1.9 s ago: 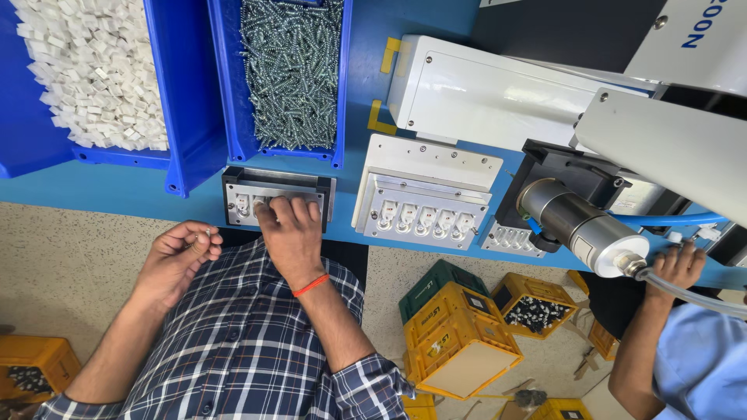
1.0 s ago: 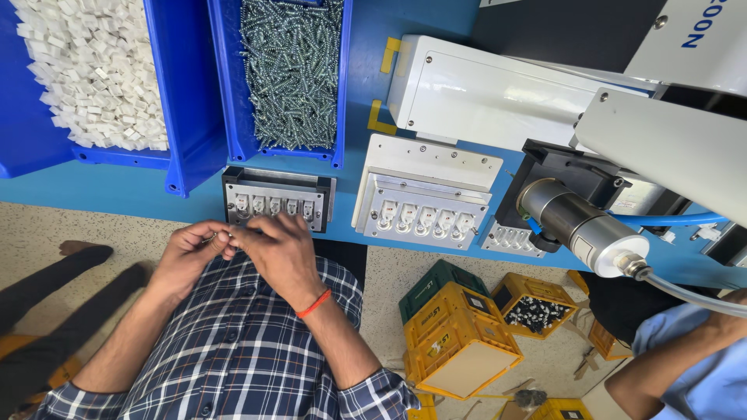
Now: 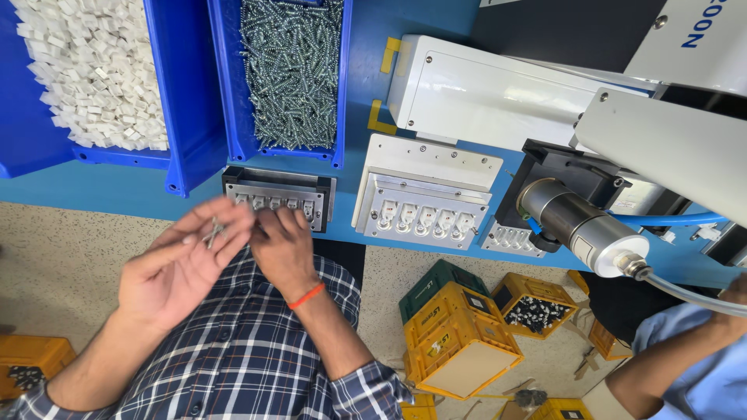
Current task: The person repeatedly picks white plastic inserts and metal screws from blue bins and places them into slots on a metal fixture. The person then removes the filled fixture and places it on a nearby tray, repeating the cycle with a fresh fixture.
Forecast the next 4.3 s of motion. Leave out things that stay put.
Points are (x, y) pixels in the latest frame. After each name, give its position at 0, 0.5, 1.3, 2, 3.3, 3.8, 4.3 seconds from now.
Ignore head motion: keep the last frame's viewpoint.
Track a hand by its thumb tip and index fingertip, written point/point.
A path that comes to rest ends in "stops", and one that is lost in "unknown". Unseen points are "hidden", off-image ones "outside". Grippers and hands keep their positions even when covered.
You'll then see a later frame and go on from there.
handful of white plastic inserts: hidden hidden (106, 64) (73, 136) (77, 198) (63, 107) (137, 228)
left hand: (191, 238)/(230, 200) (178, 94)/(118, 36) (88, 38)/(105, 23) (40, 117)/(64, 135) (48, 177)/(100, 194) (30, 85)/(62, 100) (134, 222)/(141, 222)
right hand: (250, 232)/(253, 231) (286, 261)/(290, 251) (265, 267)/(269, 258) (231, 281)/(244, 254) (244, 255)/(249, 246) (286, 240)/(285, 228) (302, 223)/(300, 213)

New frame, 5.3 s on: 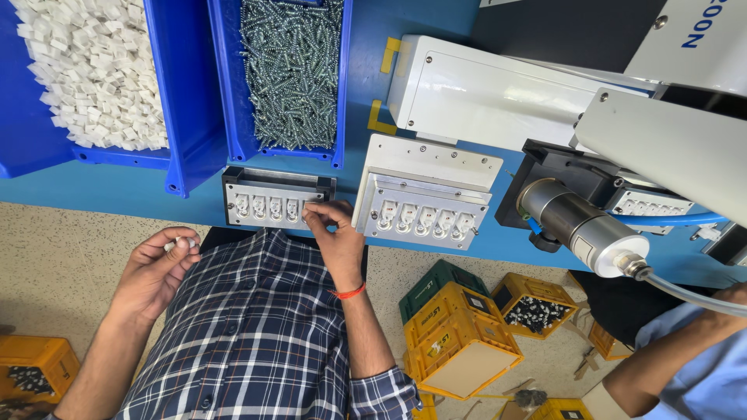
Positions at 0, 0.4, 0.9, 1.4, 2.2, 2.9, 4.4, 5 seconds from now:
handful of white plastic inserts: (183, 244) (195, 245) (230, 250) (218, 235) (209, 236) (220, 234) (202, 225) (194, 230)
left hand: (184, 243)/(192, 234) (197, 247)/(208, 236) (239, 251)/(251, 246) (213, 226)/(233, 218) (209, 233)/(225, 224) (214, 228)/(233, 223) (207, 227)/(226, 214) (187, 227)/(203, 223)
right hand: (306, 214)/(308, 207) (307, 209)/(307, 202) (241, 269)/(242, 249) (291, 217)/(291, 208) (288, 208)/(292, 199) (273, 217)/(273, 208) (261, 215)/(260, 207) (256, 204)/(256, 199)

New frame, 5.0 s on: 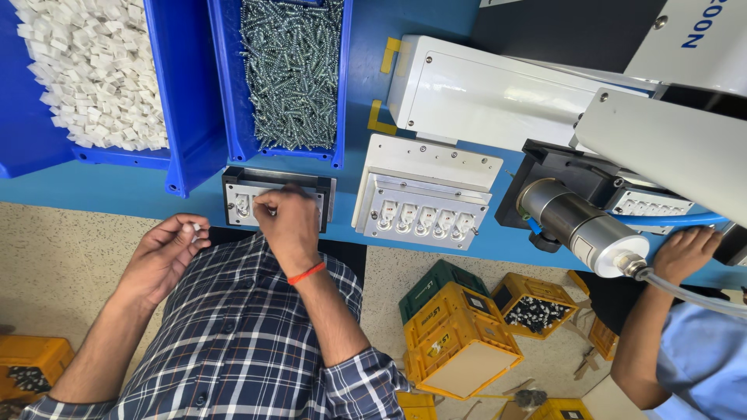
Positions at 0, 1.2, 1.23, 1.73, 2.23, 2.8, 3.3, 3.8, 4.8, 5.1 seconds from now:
metal five-slot fixture plate: (274, 208) (274, 208) (274, 208) (274, 208) (274, 208) (274, 208) (274, 208) (274, 208) (489, 249) (565, 254)
handful of white plastic inserts: (195, 230) (89, 181) (99, 190) hidden hidden hidden hidden hidden hidden hidden
bunch of white plastic housings: (244, 205) (244, 205) (244, 205) (244, 205) (243, 216) (231, 214) (140, 238) hidden hidden hidden
left hand: (188, 226)/(204, 223) (101, 174)/(86, 169) (116, 181)/(107, 180) (229, 218)/(224, 196) (238, 229)/(233, 209) (243, 220)/(245, 207) (157, 212)/(147, 200) (238, 221)/(226, 210) (379, 292)/(374, 263) (419, 221)/(445, 190)
right hand: (257, 204)/(257, 198) (243, 204)/(239, 199) (241, 204)/(237, 199) (241, 201)/(238, 200) (276, 229)/(284, 208) (313, 221)/(304, 202) (243, 239)/(243, 212) (262, 223)/(259, 196) (482, 262)/(497, 241) (565, 256)/(579, 240)

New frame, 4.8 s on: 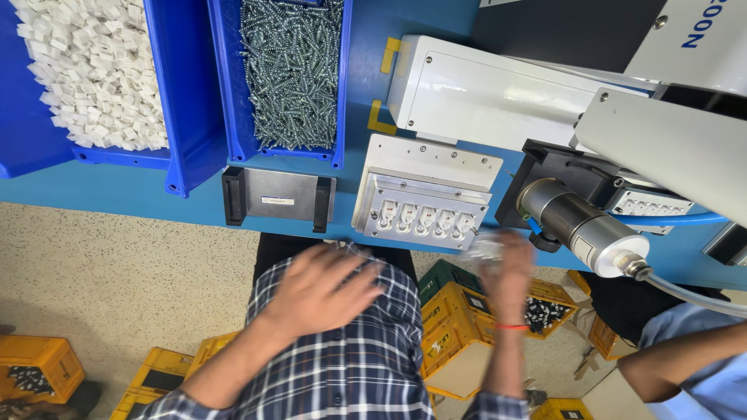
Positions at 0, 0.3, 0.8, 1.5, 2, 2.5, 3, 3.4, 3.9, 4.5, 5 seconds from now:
metal five-slot fixture plate: (490, 247) (565, 251) (568, 251) (568, 251) (568, 251) (568, 251) (568, 251) (568, 251) (568, 251) hidden hidden
metal five-slot fixture plate: (425, 218) (430, 218) (402, 264) (279, 208) stops
metal five-slot fixture plate: (651, 205) (651, 205) (650, 205) (436, 228) (430, 220) stops
bunch of metal screws: hidden hidden hidden hidden hidden hidden hidden hidden (284, 116) (240, 258) (222, 234)
left hand: (381, 290)/(375, 261) (421, 219)/(446, 188) (383, 265)/(392, 240) (276, 238)/(287, 188) (279, 231)/(288, 187) (279, 230)/(298, 195) (306, 213)/(309, 193) (313, 102)/(299, 70) (289, 119)/(282, 113) (234, 259)/(235, 248) (218, 237)/(216, 231)
right hand: (482, 260)/(498, 239) (565, 253)/(579, 237) (665, 197)/(678, 183) (422, 245)/(432, 194) (412, 245)/(414, 179) (547, 178)/(569, 166) (622, 124)/(649, 103) (493, 247)/(501, 241) (471, 265)/(477, 259) (265, 284)/(271, 269) (303, 241)/(306, 236)

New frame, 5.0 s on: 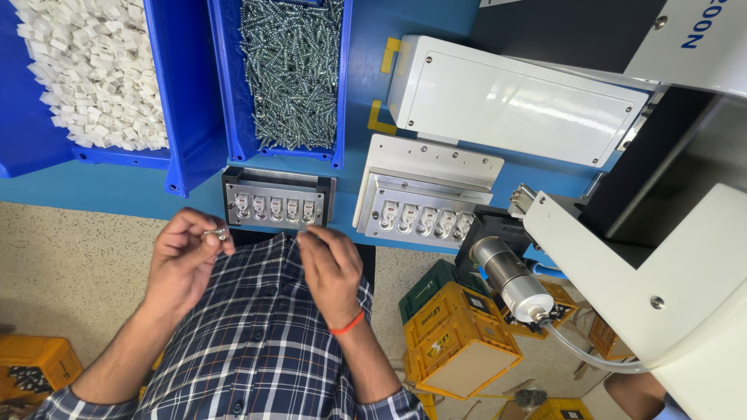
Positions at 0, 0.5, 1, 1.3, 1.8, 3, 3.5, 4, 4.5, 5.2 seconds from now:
bunch of metal screws: (218, 233) (223, 241) (243, 253) (249, 259) (248, 251) (244, 231) (225, 221) (244, 235) hidden hidden
left hand: (214, 236)/(212, 231) (217, 245)/(216, 237) (237, 260)/(234, 249) (243, 263)/(237, 256) (246, 239)/(243, 234) (245, 227)/(241, 223) (214, 221)/(220, 216) (239, 235)/(245, 234) (205, 219)/(213, 212) (186, 220)/(191, 212)
right hand: (300, 241)/(303, 236) (310, 217)/(310, 211) (250, 262)/(252, 248) (257, 268)/(260, 256) (254, 268)/(257, 258) (245, 253)/(250, 243) (278, 221)/(277, 212) (247, 244)/(248, 234) (258, 223)/(258, 215) (258, 208)/(257, 193)

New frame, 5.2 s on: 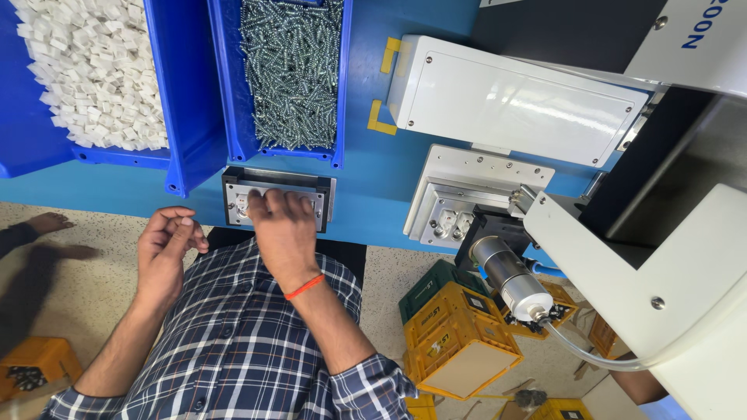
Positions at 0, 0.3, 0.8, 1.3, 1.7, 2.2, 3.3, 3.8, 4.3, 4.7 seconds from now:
single metal screw: hidden hidden hidden hidden (266, 142) (257, 201) (248, 210) hidden hidden hidden
handful of white plastic inserts: hidden hidden hidden hidden hidden hidden hidden hidden (106, 84) (87, 93)
left hand: (187, 222)/(192, 214) (188, 225)/(193, 217) (191, 229)/(195, 220) (192, 228)/(197, 220) (230, 227)/(230, 202) (260, 213)/(267, 197) (162, 123)/(140, 84) (160, 102)/(148, 100) (77, 61)/(112, 52) (63, 65)/(88, 51)
right hand: (258, 210)/(257, 195) (293, 141)/(287, 121) (295, 133)/(291, 127) (290, 133)/(285, 124) (269, 152)/(273, 137) (282, 220)/(267, 198) (241, 219)/(239, 215) (238, 220)/(234, 206) (246, 254)/(249, 239) (245, 262)/(249, 244)

